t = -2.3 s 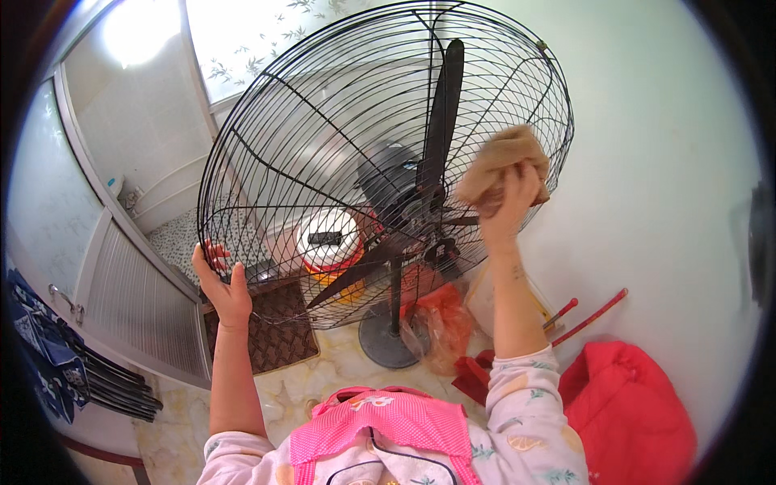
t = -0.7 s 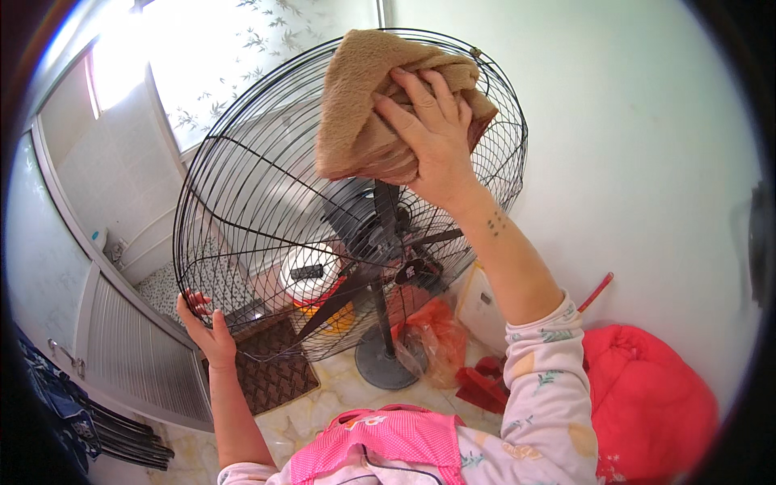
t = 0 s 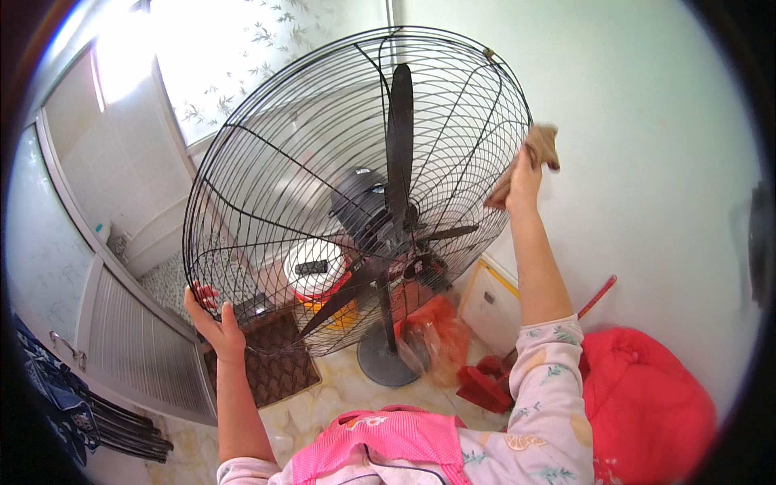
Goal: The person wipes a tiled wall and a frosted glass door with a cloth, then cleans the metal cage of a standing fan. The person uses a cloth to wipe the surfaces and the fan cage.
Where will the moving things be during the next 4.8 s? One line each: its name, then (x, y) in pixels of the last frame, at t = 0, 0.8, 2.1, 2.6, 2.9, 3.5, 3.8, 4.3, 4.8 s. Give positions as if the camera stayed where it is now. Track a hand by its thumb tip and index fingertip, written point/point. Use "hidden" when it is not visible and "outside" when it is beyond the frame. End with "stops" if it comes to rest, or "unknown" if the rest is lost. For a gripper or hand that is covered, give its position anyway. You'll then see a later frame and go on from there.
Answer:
brown cloth: (529, 160) (494, 245) (364, 229) (492, 181) (386, 229) (427, 147) (285, 291) (380, 100) (255, 248)
left hand: (221, 303)/(189, 285) (224, 301)/(192, 281) (226, 301)/(195, 281) (230, 299)/(196, 280) (232, 302)/(195, 285) (232, 300)/(196, 282) (231, 298)/(196, 281) (243, 300)/(202, 282) (236, 299)/(200, 276)
right hand: (516, 149)/(520, 148) (504, 219)/(497, 220) (351, 268)/(337, 237) (459, 200)/(489, 171) (369, 262)/(369, 226) (374, 195)/(401, 144) (301, 313)/(271, 301) (331, 164)/(350, 108) (267, 284)/(240, 258)

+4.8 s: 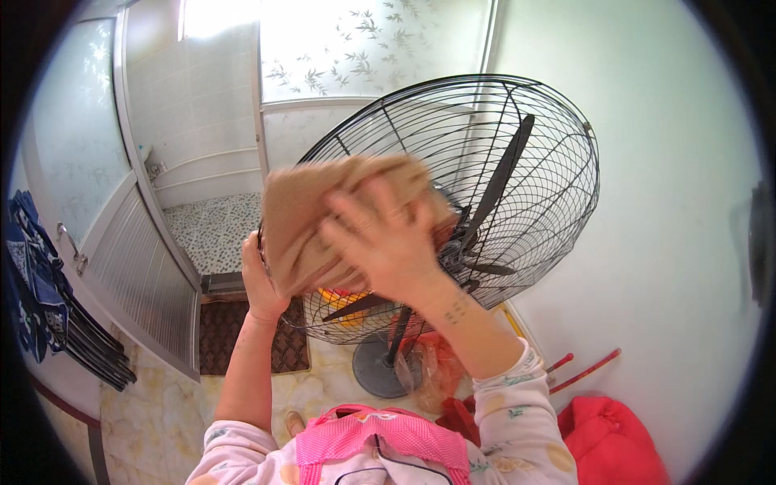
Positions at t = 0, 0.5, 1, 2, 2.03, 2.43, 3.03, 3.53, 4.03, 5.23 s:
brown cloth: (349, 221) (493, 124) (437, 138) (364, 269) (369, 266) (543, 228) (412, 257) (558, 244) (417, 278) (429, 273)
right hand: (346, 258)/(334, 224) (448, 152)/(465, 116) (422, 172)/(429, 132) (374, 295)/(349, 281) (378, 291)/(355, 275) (517, 235)/(549, 215) (408, 278)/(400, 262) (542, 241)/(559, 234) (414, 296)/(409, 287) (422, 293)/(419, 280)

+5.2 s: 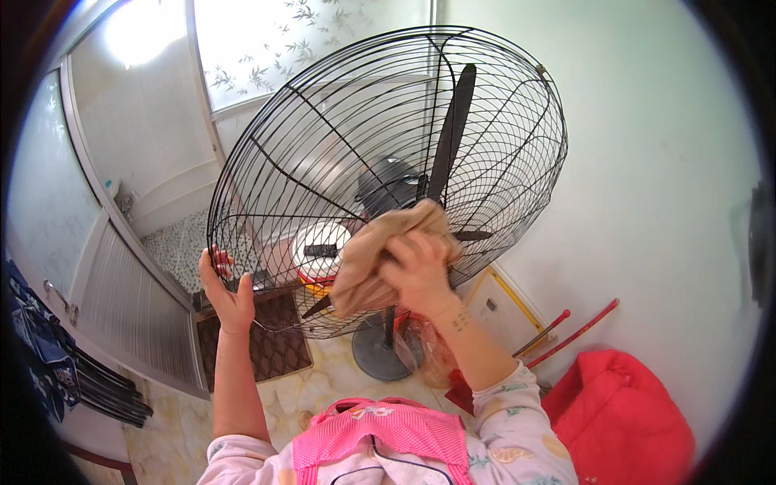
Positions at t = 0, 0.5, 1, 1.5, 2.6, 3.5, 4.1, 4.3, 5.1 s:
brown cloth: (390, 255) (472, 202) (375, 252) (501, 178) (520, 171) (538, 192) (388, 184) (492, 127) (475, 97)
right hand: (388, 277)/(381, 264) (438, 224)/(467, 198) (372, 267)/(372, 251) (468, 192)/(498, 172) (494, 182)/(525, 165) (522, 181)/(540, 172) (389, 202)/(381, 190) (468, 152)/(491, 127) (443, 128)/(466, 96)

